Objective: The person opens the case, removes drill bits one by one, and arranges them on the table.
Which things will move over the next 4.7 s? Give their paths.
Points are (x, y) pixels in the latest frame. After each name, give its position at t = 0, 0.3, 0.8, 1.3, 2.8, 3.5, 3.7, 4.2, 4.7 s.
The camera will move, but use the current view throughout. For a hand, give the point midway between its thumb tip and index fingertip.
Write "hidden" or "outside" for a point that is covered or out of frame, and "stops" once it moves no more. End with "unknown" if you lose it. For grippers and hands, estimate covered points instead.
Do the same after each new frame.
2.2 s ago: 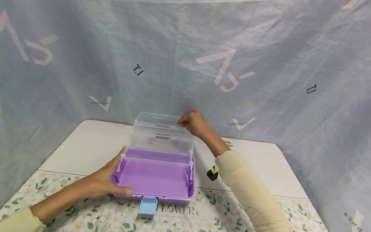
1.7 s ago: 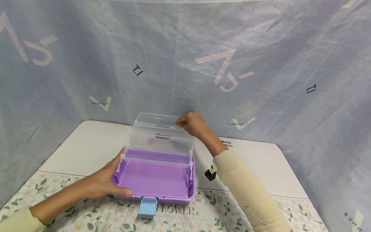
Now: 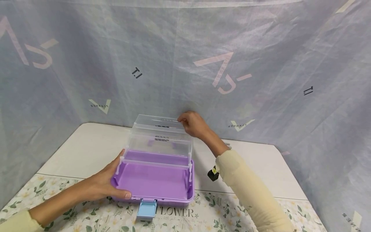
thin silver drill bit: (171, 120) (175, 118) (187, 120) (200, 123) (220, 149) stops
right hand: (182, 121) (185, 120) (198, 122) (210, 125) (230, 150) (229, 151) (229, 151) (227, 145) (218, 137)

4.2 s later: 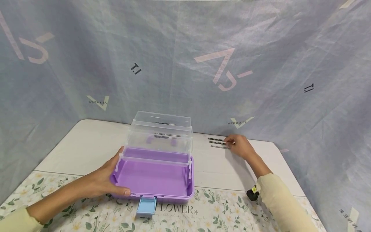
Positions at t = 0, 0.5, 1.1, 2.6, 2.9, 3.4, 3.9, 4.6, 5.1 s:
short black drill bit: (164, 123) (164, 123) (164, 123) (164, 123) (164, 123) (165, 120) (169, 118) (181, 118) (193, 121)
right hand: (226, 143) (218, 134) (204, 126) (174, 122) (171, 122) (172, 122) (175, 119) (188, 120) (200, 123)

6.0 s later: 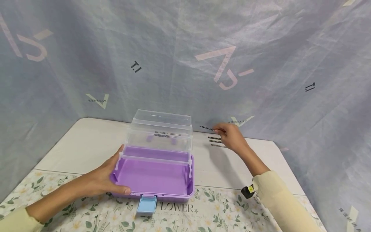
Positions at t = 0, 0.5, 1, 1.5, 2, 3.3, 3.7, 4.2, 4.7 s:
short black drill bit: (209, 129) (215, 138) (220, 146) (220, 149) stops
right hand: (215, 131) (221, 139) (225, 147) (226, 151) (226, 151) (218, 140) (207, 132) (194, 125) (180, 130)

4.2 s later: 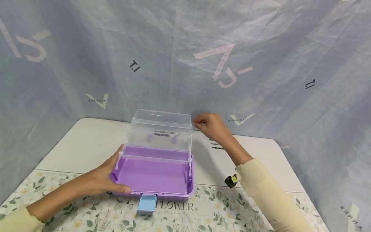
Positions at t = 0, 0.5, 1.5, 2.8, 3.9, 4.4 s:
long silver drill bit: (166, 131) (166, 131) (166, 132) (166, 131) (181, 123) (194, 125)
right hand: (193, 123) (179, 129) (177, 132) (180, 131) (192, 125) (204, 127)

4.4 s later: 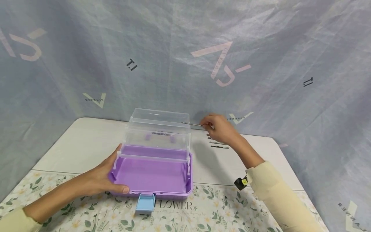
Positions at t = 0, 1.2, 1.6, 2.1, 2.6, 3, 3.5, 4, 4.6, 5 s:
long silver drill bit: (192, 124) (217, 140) (220, 149) stops
right hand: (202, 126) (226, 145) (229, 151) (230, 152) (229, 152) (225, 145) (212, 137) (200, 128) (184, 129) (179, 131)

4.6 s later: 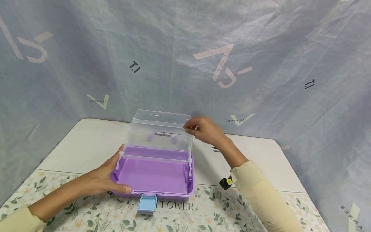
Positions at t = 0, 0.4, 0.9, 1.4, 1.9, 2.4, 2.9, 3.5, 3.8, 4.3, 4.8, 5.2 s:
silver drill bit: (166, 134) (166, 134) (166, 134) (169, 131) (175, 126) (188, 124) (204, 127) (216, 136) (220, 142) (223, 152) stops
right hand: (185, 130) (181, 132) (178, 133) (180, 129) (187, 126) (200, 125) (215, 129) (227, 138) (230, 144) (234, 153) (234, 157) (234, 157)

